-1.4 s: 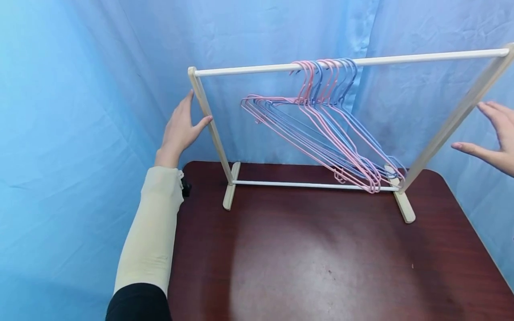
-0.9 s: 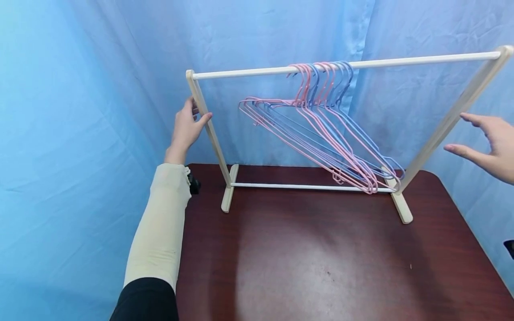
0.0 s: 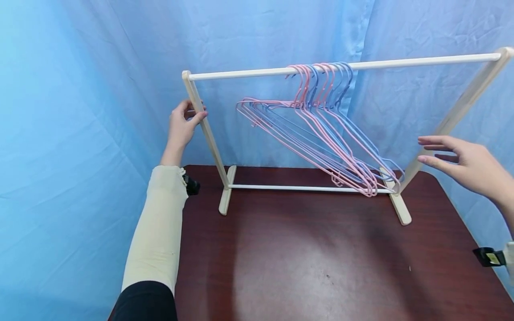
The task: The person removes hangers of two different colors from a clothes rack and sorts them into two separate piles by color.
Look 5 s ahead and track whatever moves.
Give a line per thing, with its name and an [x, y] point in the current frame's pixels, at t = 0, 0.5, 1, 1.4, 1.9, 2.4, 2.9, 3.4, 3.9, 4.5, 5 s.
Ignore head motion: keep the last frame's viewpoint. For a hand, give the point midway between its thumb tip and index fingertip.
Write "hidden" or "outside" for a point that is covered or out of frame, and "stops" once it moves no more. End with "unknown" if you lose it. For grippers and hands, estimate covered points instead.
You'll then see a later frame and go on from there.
blue wire hanger with notched shoulders: [333, 134] [333, 134] [333, 134] [334, 133] [336, 133] [339, 131] [350, 129] [370, 125] [384, 128] [388, 137] [379, 147]
right hand: [419, 150] [405, 164] [402, 172] [399, 174] [403, 171] [410, 165] [423, 162] [447, 162] [464, 165] [470, 174] [460, 181]

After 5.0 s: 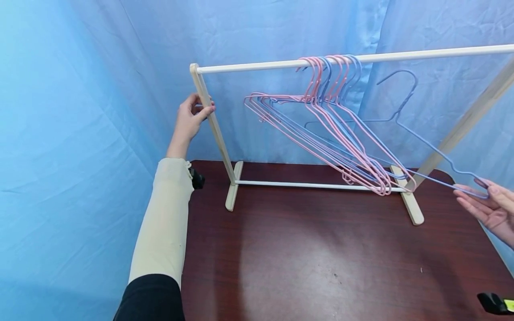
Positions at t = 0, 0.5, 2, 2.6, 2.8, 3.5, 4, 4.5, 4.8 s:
blue wire hanger with notched shoulders: [394, 144] [375, 155] [301, 208] [280, 218] [274, 222] [266, 223] stops
right hand: [482, 181] [464, 186] [375, 213] [350, 217] [344, 218] [327, 220] [322, 225] [321, 229] [322, 230]

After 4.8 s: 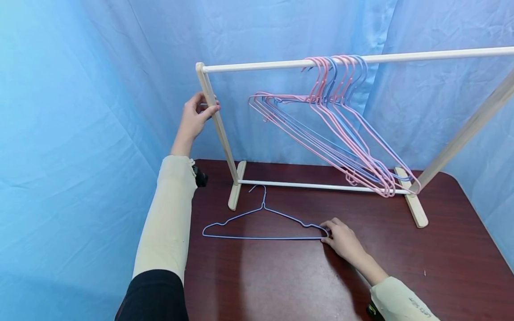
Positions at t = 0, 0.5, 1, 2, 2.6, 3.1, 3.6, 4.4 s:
right hand: [324, 231] [325, 231] [330, 228] [369, 207] [399, 190] [411, 181] [408, 180] [423, 174]

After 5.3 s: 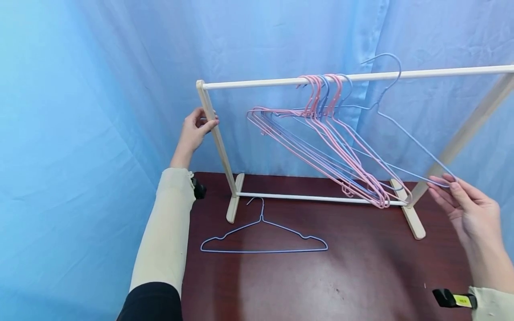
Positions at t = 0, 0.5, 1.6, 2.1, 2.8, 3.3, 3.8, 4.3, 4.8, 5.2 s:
blue wire hanger: [369, 135] [390, 144] [375, 175] [357, 185] [333, 195] [323, 204] [304, 214] [283, 226] [267, 235] [263, 235]
right hand: [450, 178] [470, 188] [455, 209] [438, 215] [411, 216] [396, 219] [375, 221] [351, 225] [334, 229] [327, 230]

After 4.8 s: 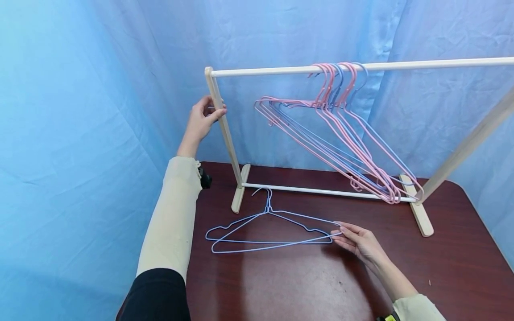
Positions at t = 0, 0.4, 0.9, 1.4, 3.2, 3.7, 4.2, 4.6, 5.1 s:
blue wire hanger: [343, 136] [343, 136] [343, 136] [343, 136] [343, 136] [345, 136] [369, 131] [399, 132] [419, 142]
right hand: [341, 224] [334, 225] [329, 227] [328, 234] [411, 178] [420, 174] [453, 170] [483, 175] [502, 190]

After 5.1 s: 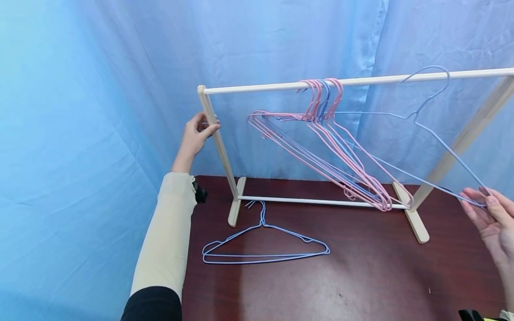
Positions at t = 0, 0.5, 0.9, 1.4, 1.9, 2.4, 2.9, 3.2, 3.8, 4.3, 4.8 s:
blue wire hanger: [406, 149] [388, 165] [369, 178] [352, 188] [335, 198] [319, 208] [298, 218] [286, 225] [270, 234] [266, 238] [265, 239]
right hand: [485, 192] [463, 203] [445, 207] [424, 211] [406, 215] [390, 219] [367, 224] [353, 226] [337, 228] [327, 231] [326, 234]

